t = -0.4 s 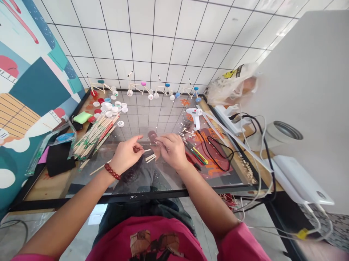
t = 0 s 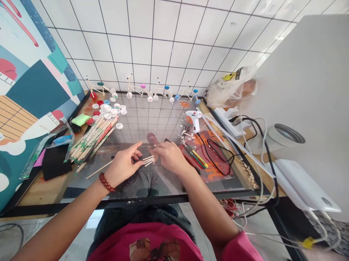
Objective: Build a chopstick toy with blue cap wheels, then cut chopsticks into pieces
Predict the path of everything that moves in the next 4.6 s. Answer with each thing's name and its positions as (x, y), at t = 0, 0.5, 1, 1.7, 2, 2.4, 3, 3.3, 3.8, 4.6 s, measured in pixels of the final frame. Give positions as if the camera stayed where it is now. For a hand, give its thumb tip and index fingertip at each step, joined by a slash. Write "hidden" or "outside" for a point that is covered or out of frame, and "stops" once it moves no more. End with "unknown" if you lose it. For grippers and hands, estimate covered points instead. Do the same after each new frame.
short cut chopstick piece: (148, 158) (149, 158) (149, 160) (149, 159) (150, 159) (148, 159) (148, 158) (147, 158) (143, 149) (137, 131)
red-handled pliers: (187, 156) (187, 156) (187, 156) (187, 156) (187, 156) (187, 156) (187, 156) (187, 156) (175, 153) (164, 133)
left hand: (144, 161)/(144, 143) (141, 163)/(146, 146) (143, 165)/(148, 148) (142, 163)/(148, 148) (142, 163)/(148, 148) (142, 162)/(148, 147) (141, 159)/(148, 148) (141, 159)/(148, 148) (140, 150)/(139, 143) (137, 134)/(130, 120)
right hand: (160, 154)/(154, 153) (160, 159)/(149, 155) (155, 161)/(149, 159) (155, 163)/(150, 154) (151, 174)/(153, 155) (153, 169)/(152, 154) (170, 159)/(167, 157) (153, 155)/(151, 155) (169, 157)/(173, 150) (158, 142)/(155, 139)

